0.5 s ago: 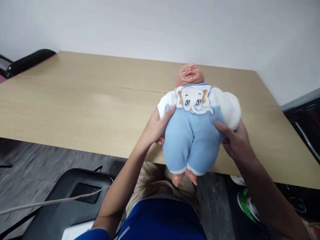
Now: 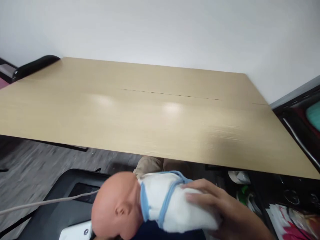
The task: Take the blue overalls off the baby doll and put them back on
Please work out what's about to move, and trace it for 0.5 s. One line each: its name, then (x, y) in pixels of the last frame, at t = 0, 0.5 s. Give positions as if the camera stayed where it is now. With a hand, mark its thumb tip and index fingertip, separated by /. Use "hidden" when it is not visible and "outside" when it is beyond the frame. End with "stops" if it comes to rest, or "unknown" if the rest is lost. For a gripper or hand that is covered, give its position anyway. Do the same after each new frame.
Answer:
baby doll in blue overalls: (162, 203) (156, 207)
right hand: (207, 233)/(188, 199) outside/(144, 222)

